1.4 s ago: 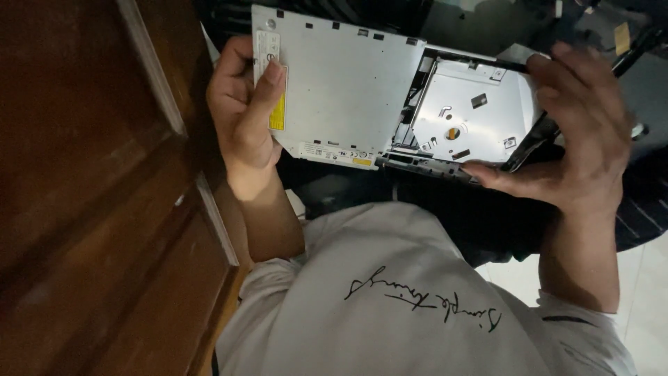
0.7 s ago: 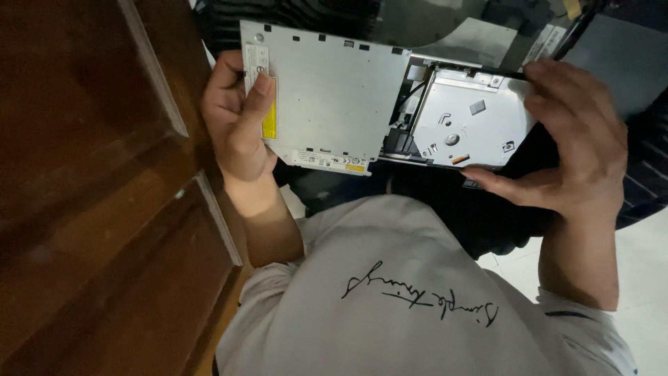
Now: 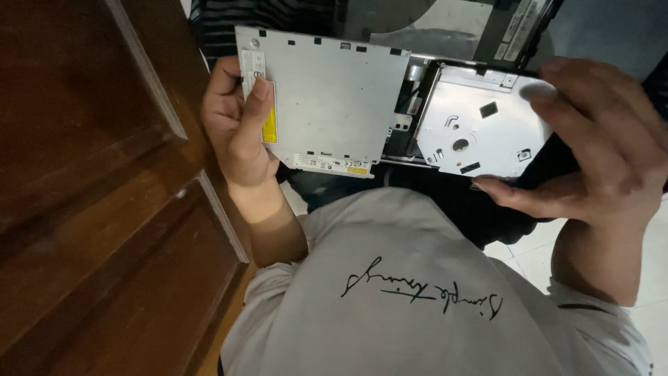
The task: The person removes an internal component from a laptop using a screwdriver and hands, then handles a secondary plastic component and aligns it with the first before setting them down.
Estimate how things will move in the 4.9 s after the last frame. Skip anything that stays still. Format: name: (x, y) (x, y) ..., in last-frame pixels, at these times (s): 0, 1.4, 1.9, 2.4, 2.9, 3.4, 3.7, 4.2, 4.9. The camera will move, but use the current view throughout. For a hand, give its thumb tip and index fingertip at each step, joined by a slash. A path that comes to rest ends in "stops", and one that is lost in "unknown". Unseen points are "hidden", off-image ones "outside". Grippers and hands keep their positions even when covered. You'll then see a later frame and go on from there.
silver optical drive with yellow label: (392, 108) (411, 116) (412, 120) (438, 92) (408, 104) (396, 105) (403, 105) (398, 115) (402, 111)
left hand: (263, 85)/(261, 73) (272, 96)/(272, 80) (276, 101)/(274, 84) (322, 114)/(298, 126) (410, 153)/(400, 115) (399, 158)/(381, 142) (409, 163)/(401, 147) (413, 175)/(417, 156) (418, 170)/(418, 146)
right hand: (473, 185)/(538, 100) (493, 163)/(518, 131) (493, 165)/(520, 132) (516, 155)/(538, 129) (484, 157)/(503, 127) (471, 161)/(552, 111) (463, 164)/(561, 120) (457, 168)/(551, 131) (500, 128)/(502, 113)

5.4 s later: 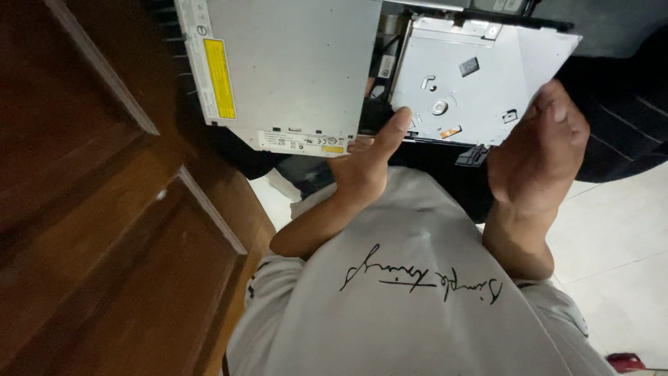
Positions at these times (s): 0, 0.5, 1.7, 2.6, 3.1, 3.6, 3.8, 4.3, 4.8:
silver optical drive with yellow label: (376, 71) (381, 67) (373, 57) (408, 67) (428, 85) (423, 74) (422, 69) (428, 82) (393, 59)
left hand: (402, 124)/(381, 100) (412, 124)/(399, 104) (378, 122)/(397, 105) (433, 123)/(425, 107) (455, 141)/(446, 120) (455, 125)/(435, 102) (449, 123)/(429, 102) (455, 139)/(436, 116) (430, 98)/(413, 72)
right hand: (548, 107)/(521, 101) (525, 136)/(509, 107) (513, 141)/(543, 91) (516, 132)/(527, 129) (534, 128)/(538, 128) (530, 133)/(532, 134) (527, 134)/(538, 128) (529, 146)/(544, 139) (581, 207)/(580, 209)

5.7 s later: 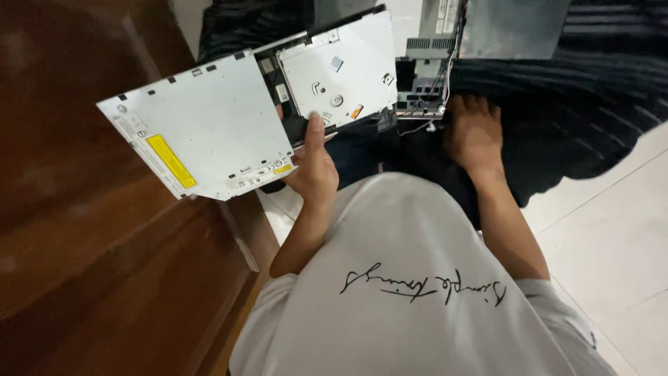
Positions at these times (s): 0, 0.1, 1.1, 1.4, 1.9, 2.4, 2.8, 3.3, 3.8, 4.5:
silver optical drive with yellow label: (270, 107) (268, 101) (256, 84) (266, 82) (272, 79) (275, 145) (280, 124) (300, 142) (314, 149) (293, 136)
black and white screwdriver: hidden (466, 121) (482, 142) (451, 140) (490, 135) (429, 116) (426, 102) (425, 123) (425, 138) (486, 139)
left hand: (326, 114)/(278, 107) (319, 113)/(273, 104) (309, 108)/(255, 95) (321, 109)/(277, 99) (320, 117)/(316, 101) (312, 158)/(282, 146) (321, 145)/(294, 133) (351, 191)/(362, 167) (356, 168)/(346, 157) (376, 138)/(349, 94)
right hand: (451, 131)/(451, 109) (468, 129)/(473, 108) (464, 149)/(497, 135) (434, 144)/(459, 135) (485, 133)/(511, 121) (410, 123)/(395, 104) (388, 104)/(396, 108) (390, 118)/(396, 122) (393, 131)/(395, 131) (497, 118)/(467, 95)

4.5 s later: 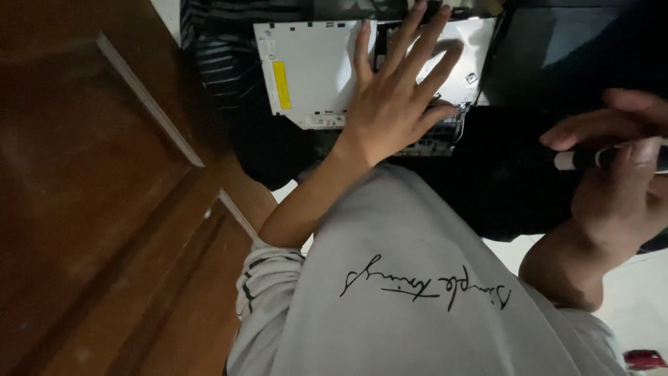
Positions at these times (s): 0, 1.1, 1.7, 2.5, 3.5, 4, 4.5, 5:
silver optical drive with yellow label: (373, 71) (374, 79) (374, 85) (370, 93) (368, 57) stops
black and white screwdriver: (607, 158) (576, 114) (572, 132) (562, 148) (524, 174) (530, 182) (533, 200) (523, 192)
left hand: (460, 109)/(460, 44) (443, 100)/(484, 60) (466, 114)/(486, 70) (460, 127)/(466, 129) (419, 147)/(422, 144) (428, 168)/(431, 162) (433, 176)/(438, 172) (428, 176)/(431, 171)
right hand: (646, 137)/(613, 96) (571, 102)/(625, 88) (569, 125)/(622, 109) (585, 140)/(614, 119) (511, 195)/(557, 171) (519, 193)/(571, 174) (524, 205)/(570, 217) (503, 197)/(560, 189)

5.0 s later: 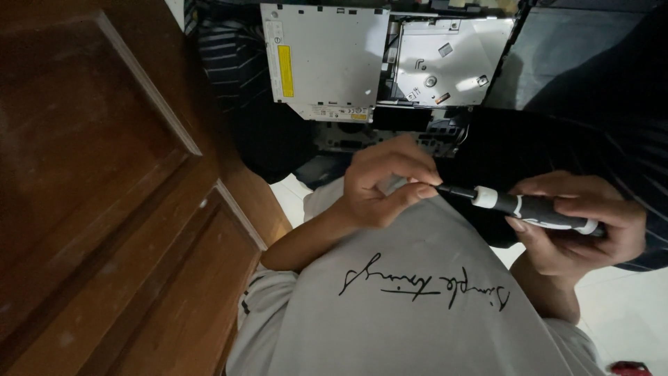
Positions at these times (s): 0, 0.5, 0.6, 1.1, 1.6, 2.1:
black and white screwdriver: (526, 208) (524, 204) (528, 200) (597, 139) (577, 141) (588, 134)
left hand: (433, 187)/(436, 181) (436, 187)/(435, 175) (430, 186)/(430, 161) (451, 26)/(457, 20) (458, 33)/(461, 38) (461, 21)/(464, 28)
right hand: (505, 212)/(563, 206) (512, 214)/(561, 198) (516, 210)/(570, 195) (589, 151)/(630, 147) (567, 150)/(615, 151) (575, 142)/(627, 143)

